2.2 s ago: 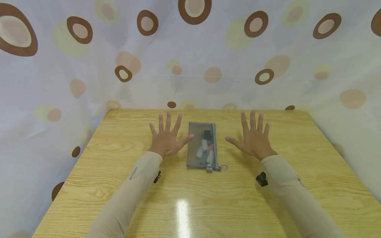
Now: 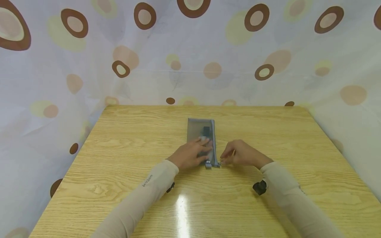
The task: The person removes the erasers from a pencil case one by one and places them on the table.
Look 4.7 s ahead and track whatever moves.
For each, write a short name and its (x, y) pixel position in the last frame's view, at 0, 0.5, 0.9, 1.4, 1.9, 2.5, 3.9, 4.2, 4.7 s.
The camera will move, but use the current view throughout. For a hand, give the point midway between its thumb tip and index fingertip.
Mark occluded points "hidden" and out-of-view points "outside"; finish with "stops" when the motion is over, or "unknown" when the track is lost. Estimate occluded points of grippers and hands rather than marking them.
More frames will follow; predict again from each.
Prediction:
right hand: (225, 160) (226, 164) (225, 162) (224, 160) (224, 159) (224, 155) (223, 150) stops

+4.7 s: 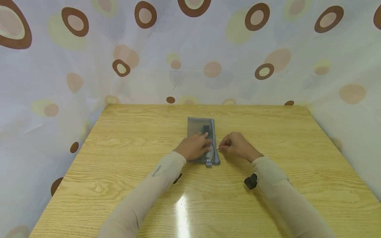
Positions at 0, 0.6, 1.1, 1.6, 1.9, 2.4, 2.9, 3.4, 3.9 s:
right hand: (223, 147) (224, 146) (224, 144) (223, 143) (224, 142) (223, 142) (225, 143) (224, 140) (224, 138)

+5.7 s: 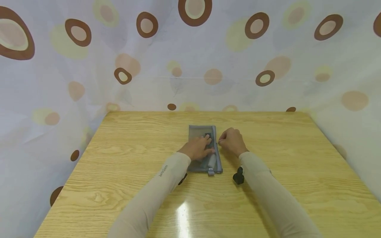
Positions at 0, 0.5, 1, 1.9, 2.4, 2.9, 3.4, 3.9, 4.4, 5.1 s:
right hand: (223, 141) (223, 137) (224, 138) (223, 135) (223, 133) (222, 132) (222, 133) (222, 132) (222, 129) (223, 127)

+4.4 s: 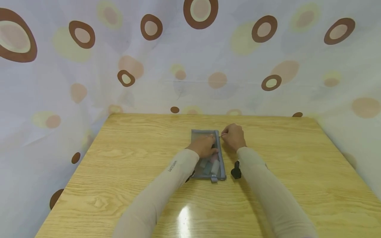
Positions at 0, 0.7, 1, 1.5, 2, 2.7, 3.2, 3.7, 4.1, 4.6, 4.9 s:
left hand: (220, 146) (220, 146) (220, 146) (220, 145) (220, 146) (220, 145) (220, 146) (224, 138) (228, 145) (226, 150) (227, 144)
right hand: (226, 134) (227, 131) (227, 132) (227, 131) (227, 131) (225, 129) (226, 122) (236, 122) (240, 125) (241, 128) (239, 130)

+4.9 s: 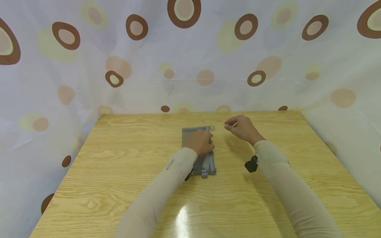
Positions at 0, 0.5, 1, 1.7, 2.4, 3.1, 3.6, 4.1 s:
left hand: (216, 139) (214, 138) (213, 137) (212, 139) (208, 139) (201, 140) (196, 141) (190, 145)
right hand: (228, 125) (223, 133) (215, 145) stops

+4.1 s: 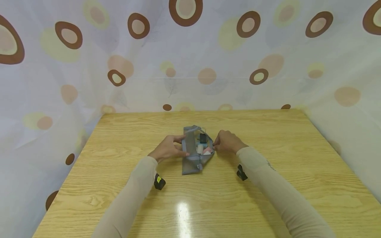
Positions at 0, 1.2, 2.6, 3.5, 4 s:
right hand: (217, 147) (217, 146) (212, 140) (209, 143) (208, 140)

